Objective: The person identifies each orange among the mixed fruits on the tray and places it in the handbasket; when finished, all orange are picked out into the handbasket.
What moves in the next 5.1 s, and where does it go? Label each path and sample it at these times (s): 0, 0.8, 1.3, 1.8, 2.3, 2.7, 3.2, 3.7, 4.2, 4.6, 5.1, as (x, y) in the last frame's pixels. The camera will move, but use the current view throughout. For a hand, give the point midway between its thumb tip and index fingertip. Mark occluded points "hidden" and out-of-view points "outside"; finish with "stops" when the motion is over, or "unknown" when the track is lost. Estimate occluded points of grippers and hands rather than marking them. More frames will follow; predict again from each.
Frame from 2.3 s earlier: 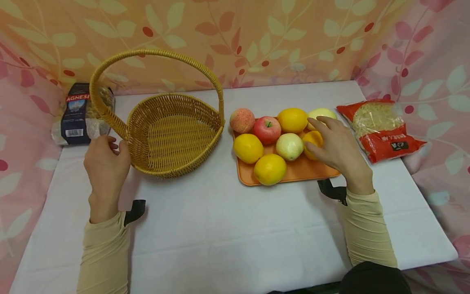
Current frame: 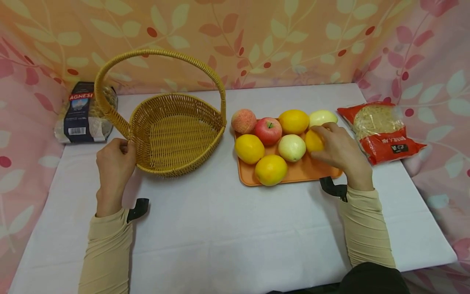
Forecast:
orange: (316, 141) (310, 132) (296, 122) (260, 120) (221, 126) (198, 124) (194, 125) (196, 127) stops
right hand: (314, 141) (307, 128) (293, 120) (253, 121) (214, 128) (191, 127) (186, 127) (191, 130) stops

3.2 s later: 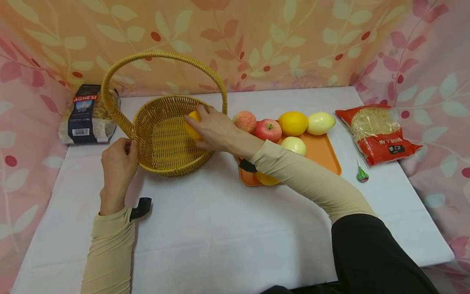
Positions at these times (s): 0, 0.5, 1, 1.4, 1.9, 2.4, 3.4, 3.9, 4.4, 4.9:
orange: (196, 126) (198, 127) (201, 129) (200, 130) (201, 129) (198, 137) stops
right hand: (189, 128) (193, 131) (195, 132) (195, 131) (196, 130) (201, 126) (292, 115) (287, 119) stops

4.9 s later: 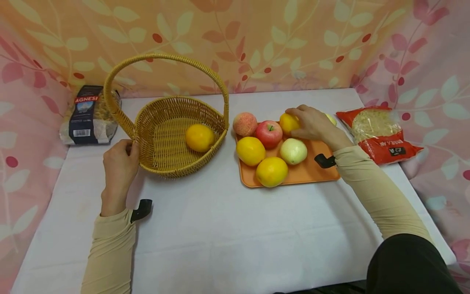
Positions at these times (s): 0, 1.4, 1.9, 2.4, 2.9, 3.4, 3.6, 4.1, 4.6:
orange: (291, 124) (268, 114) (245, 119) (207, 126) (180, 134) (171, 143) (171, 144) (178, 149) (184, 149)
right hand: (288, 122) (264, 113) (240, 120) (201, 128) (173, 137) (164, 146) (164, 146) (171, 149) (180, 149)

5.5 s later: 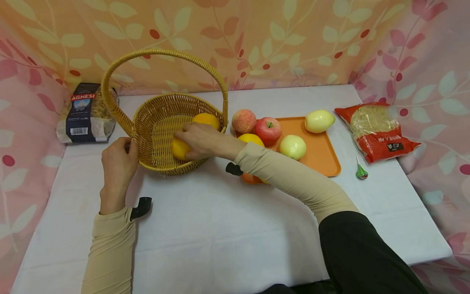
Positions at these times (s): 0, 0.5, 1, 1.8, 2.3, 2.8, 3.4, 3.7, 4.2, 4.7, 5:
orange: (271, 173) (271, 173) (271, 173) (271, 173) (273, 170) (272, 170) (272, 173) (270, 175) (256, 161) (231, 144) (221, 136)
right hand: (179, 147) (180, 143) (215, 131) (266, 161) (268, 180) (269, 177) (269, 179) (266, 178) (253, 162) (230, 142) (217, 135)

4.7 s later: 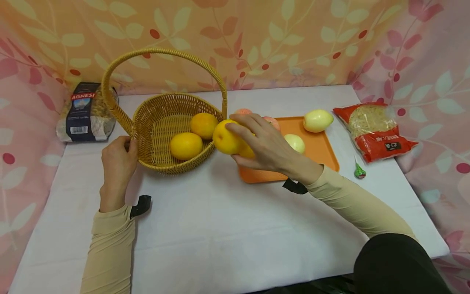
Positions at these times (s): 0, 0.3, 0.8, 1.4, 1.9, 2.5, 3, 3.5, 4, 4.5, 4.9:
orange: (229, 137) (220, 130) (199, 125) (181, 120) (170, 115) (163, 107) (166, 111) (173, 119) stops
right hand: (229, 140) (216, 133) (195, 130) (176, 121) (164, 115) (158, 106) (160, 110) (167, 115) (168, 118) stops

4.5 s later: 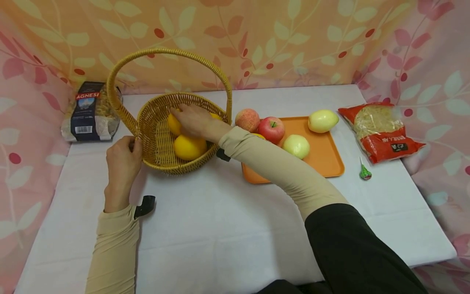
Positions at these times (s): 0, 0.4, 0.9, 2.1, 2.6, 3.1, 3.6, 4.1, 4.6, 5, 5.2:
orange: (258, 136) (258, 136) (258, 136) (258, 136) (258, 136) (252, 147) stops
right hand: (172, 118) (171, 119) (169, 117) (222, 135) (246, 142) (243, 148) (243, 149) (246, 149) stops

